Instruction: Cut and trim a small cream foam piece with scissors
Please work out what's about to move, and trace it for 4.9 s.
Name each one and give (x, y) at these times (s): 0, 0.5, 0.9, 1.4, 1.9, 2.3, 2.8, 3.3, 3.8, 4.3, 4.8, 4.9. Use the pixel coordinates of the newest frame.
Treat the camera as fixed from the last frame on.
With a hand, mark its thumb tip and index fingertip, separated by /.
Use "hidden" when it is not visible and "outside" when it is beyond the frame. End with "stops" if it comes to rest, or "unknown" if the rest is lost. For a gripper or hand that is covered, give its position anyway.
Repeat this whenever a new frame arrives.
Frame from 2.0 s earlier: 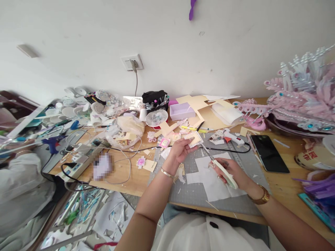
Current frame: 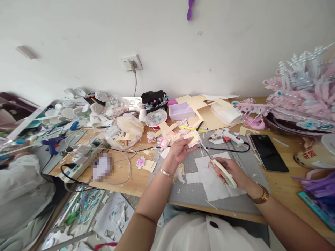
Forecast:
scissors with cream handles: (216, 162) (215, 163) (216, 162) (215, 162) (216, 163) (222, 157) (227, 152) (234, 148) (234, 149) (232, 149) (218, 165) (218, 165)
small cream foam piece: (192, 139) (190, 137) (191, 138) (192, 139) (191, 139) (192, 140) (209, 153) (213, 150) (213, 148) (212, 149) (194, 139) (195, 138)
left hand: (192, 139)/(192, 137) (189, 138)/(189, 136) (190, 139)/(190, 137) (191, 139)/(191, 137) (191, 139)/(192, 137) (194, 139)/(193, 136) (211, 159)/(209, 143) (214, 153)/(210, 147) (217, 150)/(214, 148) (214, 148)/(212, 148) (195, 138)/(193, 138) (195, 138)/(193, 138)
right hand: (210, 165)/(214, 169) (209, 168)/(213, 169) (209, 169)/(214, 169) (209, 170)/(214, 170) (209, 169)/(214, 170) (217, 163)/(216, 156) (215, 159)/(220, 152) (218, 152)/(226, 149) (220, 150)/(226, 149) (218, 151)/(224, 149) (213, 167)/(212, 167) (209, 169)/(211, 172)

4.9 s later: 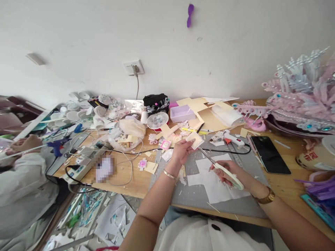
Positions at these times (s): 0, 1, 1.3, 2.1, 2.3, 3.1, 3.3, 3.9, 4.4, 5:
right hand: (210, 170)/(212, 173) (207, 169)/(210, 174) (205, 172)/(210, 174) (208, 173)/(210, 175) (205, 175)/(214, 178) stops

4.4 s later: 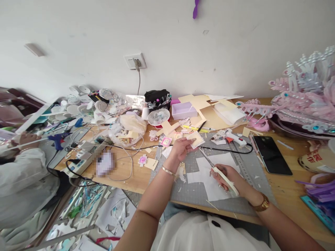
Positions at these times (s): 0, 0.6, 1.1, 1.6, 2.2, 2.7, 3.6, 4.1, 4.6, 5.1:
scissors with cream handles: (216, 169) (216, 169) (216, 169) (216, 169) (216, 169) (215, 170) (215, 170) (216, 171) (228, 166) (240, 170)
right hand: (206, 175)/(215, 175) (205, 174)/(215, 176) (204, 173)/(215, 176) (206, 173)/(215, 176) (207, 174)/(214, 177) (205, 174)/(213, 176) (205, 174)/(212, 176) (207, 177)/(211, 175) (222, 173)/(213, 166) (230, 174)/(226, 164)

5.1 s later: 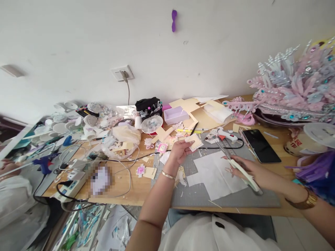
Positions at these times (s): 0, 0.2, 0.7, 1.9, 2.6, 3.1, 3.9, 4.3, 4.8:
scissors with cream handles: (236, 165) (227, 175) (223, 176) (212, 175) stops
small cream foam piece: (194, 143) (196, 143) (201, 139) (195, 146) stops
left hand: (196, 141)/(193, 142) (198, 141)/(196, 141) (205, 138)/(201, 138) (197, 146)/(192, 147) stops
right hand: (226, 170)/(222, 161) (219, 178)/(215, 167) (218, 178)/(209, 170) (210, 178)/(206, 174) stops

